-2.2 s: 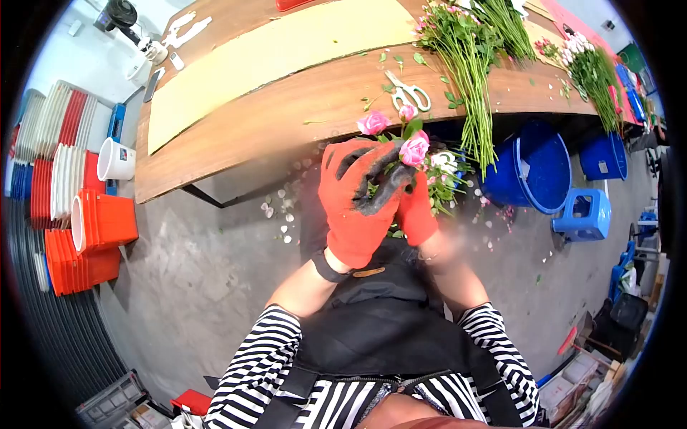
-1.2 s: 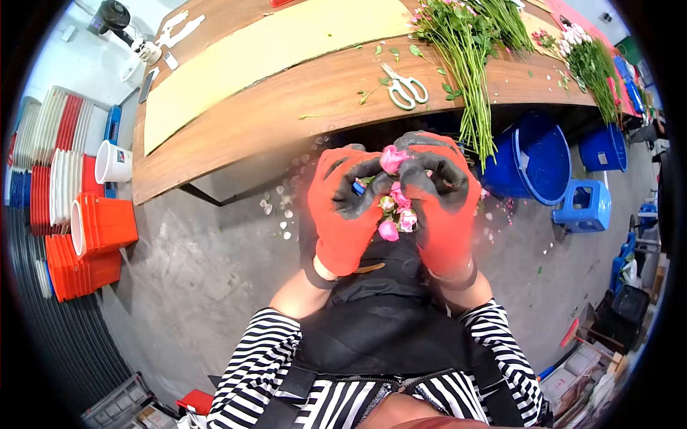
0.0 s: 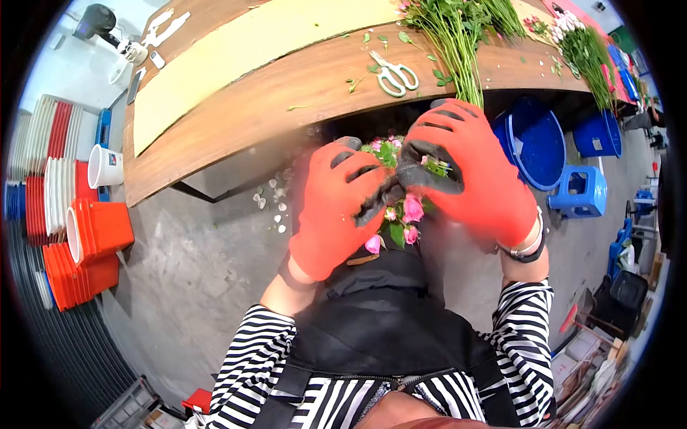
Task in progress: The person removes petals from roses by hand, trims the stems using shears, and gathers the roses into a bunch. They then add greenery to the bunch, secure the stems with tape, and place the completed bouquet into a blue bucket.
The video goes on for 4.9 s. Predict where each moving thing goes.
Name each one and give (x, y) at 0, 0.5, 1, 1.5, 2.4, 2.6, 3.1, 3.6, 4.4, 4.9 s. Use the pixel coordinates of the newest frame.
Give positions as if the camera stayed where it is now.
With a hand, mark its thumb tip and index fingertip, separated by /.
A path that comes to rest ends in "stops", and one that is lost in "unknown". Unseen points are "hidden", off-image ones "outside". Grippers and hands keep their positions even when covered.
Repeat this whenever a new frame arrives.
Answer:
pink spray rose stem: (395, 212) (373, 192) (368, 181) (374, 179) (378, 190) (379, 196) (391, 222) (346, 167) (364, 166) (369, 174)
left hand: (379, 198)/(391, 171) (354, 175)/(360, 153) (358, 168)/(365, 138) (365, 177)/(363, 149) (375, 182)/(378, 160) (372, 193)/(382, 168) (370, 213)/(394, 186) (342, 148)/(344, 137) (364, 166)/(359, 142) (370, 170)/(368, 150)
right hand: (418, 181)/(407, 139) (415, 147)/(401, 117) (387, 190)/(377, 138) (380, 174)/(393, 137) (398, 156)/(389, 137) (407, 145)/(400, 120) (417, 190)/(403, 153) (406, 161)/(404, 129) (385, 165)/(390, 130) (391, 149)/(389, 129)

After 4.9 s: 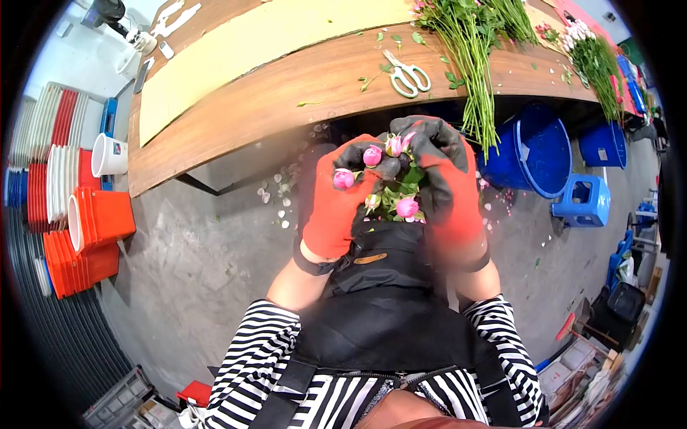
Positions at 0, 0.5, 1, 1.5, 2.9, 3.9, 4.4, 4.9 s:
pink spray rose stem: (384, 176) (398, 204) (400, 213) (404, 218) hidden hidden hidden hidden
bunch of pink spray roses: (465, 51) (465, 51) (465, 51) (465, 51) (465, 51) (461, 43) (459, 42) (507, 43)
left hand: (385, 172)/(385, 151) (391, 194)/(399, 172) (404, 191)/(394, 179) (410, 199)/(399, 172) (345, 88)/(335, 64) (391, 101)/(367, 67) (405, 106)/(370, 68) (406, 111)/(371, 69)
right hand: (408, 152)/(407, 132) (434, 201)/(437, 168) (438, 207)/(436, 158) (455, 180)/(449, 155) (454, 101)/(469, 78) (466, 99)/(503, 88) (486, 99)/(500, 81) (543, 121)/(547, 98)

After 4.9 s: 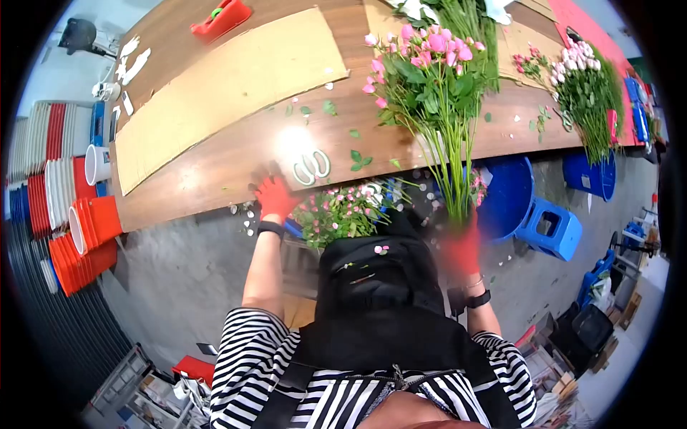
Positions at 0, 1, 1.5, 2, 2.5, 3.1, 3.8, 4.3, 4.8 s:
bunch of pink spray roses: (440, 107) (513, 98) (504, 106) (504, 106) (504, 106) (504, 106) (504, 106) (503, 99) (538, 100)
large blue bucket: (499, 196) (499, 196) (499, 196) (496, 191) (507, 181) (521, 174) stops
pale green shears: hidden (565, 119) (565, 119) (565, 119) (565, 119) (565, 119) (543, 111) stops
left hand: (303, 199)/(270, 163) (462, 244)/(468, 221) (470, 239)/(462, 229) (452, 216)/(447, 210) (453, 181)/(458, 183) (442, 182)/(439, 183) (551, 172)/(550, 163) (540, 144)/(528, 139) (578, 141)/(580, 128)
right hand: (437, 227)/(460, 195) (524, 180)/(543, 165) (525, 248)/(530, 250) (523, 208)/(525, 202) (527, 184)/(527, 181) (565, 167)/(570, 159) (564, 120)/(563, 112) (596, 135)/(603, 126) (600, 130)/(600, 124)

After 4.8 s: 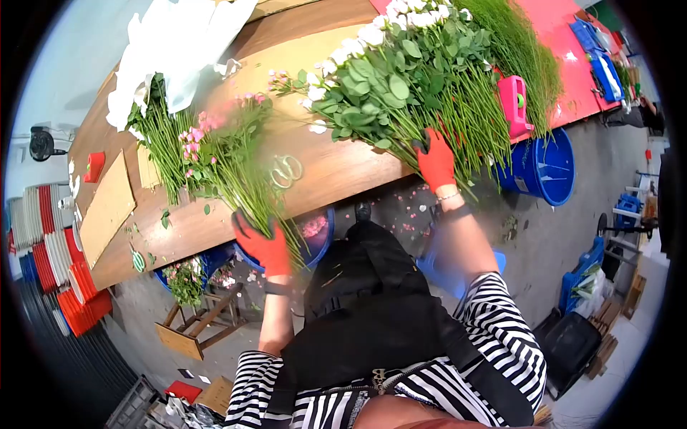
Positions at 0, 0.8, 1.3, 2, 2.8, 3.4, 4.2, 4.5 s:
bouquet of pale roses: hidden (314, 144) (309, 165) (308, 164) (294, 141) (302, 155) (293, 159) (285, 160)
left hand: (271, 218)/(238, 211) (339, 147)/(333, 132) (313, 159)/(321, 148) (311, 159)/(320, 149) (306, 152)/(314, 150) (309, 162)/(313, 155) (297, 161)/(308, 153) (293, 164)/(304, 153)
right hand: (416, 145)/(424, 130) (385, 197)/(385, 179) (402, 135)/(411, 122) (388, 146)/(399, 136) (365, 195)/(367, 179) (359, 205)/(355, 181) (374, 192)/(379, 170) (360, 209)/(358, 191)

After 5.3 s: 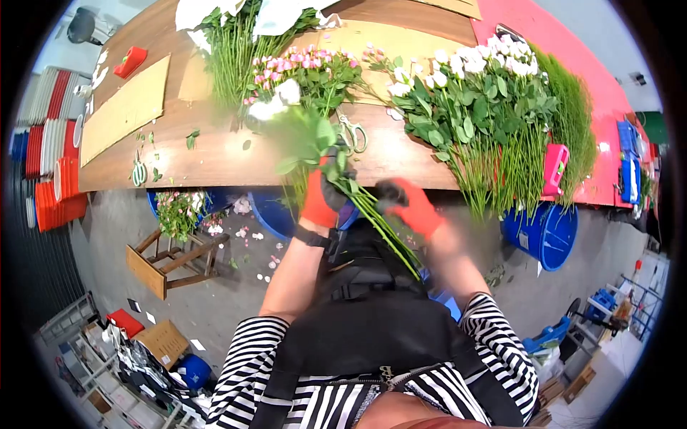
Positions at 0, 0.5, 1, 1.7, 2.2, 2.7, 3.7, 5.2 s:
bouquet of pale roses: (320, 156) (300, 170) (306, 160) (308, 132) (291, 165) (299, 163) (277, 150) (290, 157)
single white rose: hidden hidden hidden hidden (427, 111) (436, 106) (396, 128) (396, 128)
left hand: (327, 153)/(340, 147) (308, 164)/(317, 161) (317, 152)/(326, 147) (309, 138)/(326, 131) (294, 158)/(305, 154) (302, 160)/(312, 162) (289, 155)/(292, 150) (301, 183)/(316, 178)
right hand: (386, 208)/(385, 186) (416, 120)/(414, 108) (461, 85)/(465, 80) (379, 203)/(372, 173) (428, 147)/(424, 135) (440, 126)/(440, 119) (345, 209)/(343, 192) (344, 234)/(345, 212)

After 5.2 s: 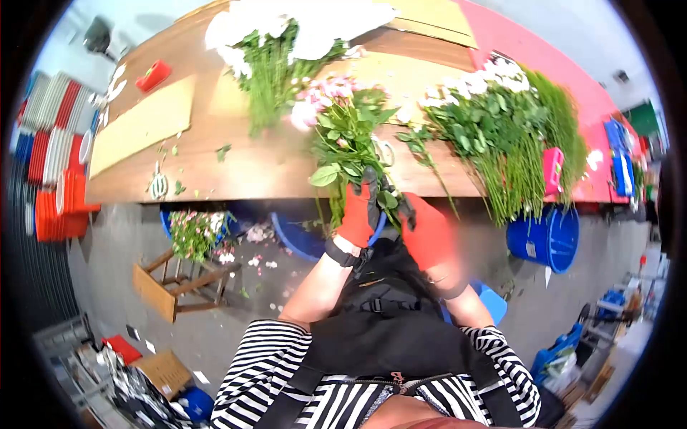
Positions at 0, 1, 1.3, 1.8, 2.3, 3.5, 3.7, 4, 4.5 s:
bouquet of pale roses: (354, 150) (527, 154) (527, 143) (533, 143) (548, 150) (559, 141) (561, 140) (558, 140) (547, 139)
feathery greenery sprig: hidden hidden hidden hidden hidden (602, 165) (607, 164) (619, 156) (565, 158)
left hand: (365, 171)/(374, 170) (528, 160)/(529, 164) (526, 150)/(527, 155) (542, 146)/(541, 147) (551, 157)/(551, 159) (560, 134)/(560, 140) (561, 132)/(562, 139) (562, 140)/(559, 145) (555, 141)/(562, 144)
right hand: (402, 217)/(404, 196) (574, 166)/(579, 166) (592, 158)/(595, 154) (575, 196)/(579, 188) (562, 208)/(565, 200) (602, 172)/(603, 170) (607, 173)/(606, 170) (617, 175)/(614, 172) (580, 217)/(585, 204)

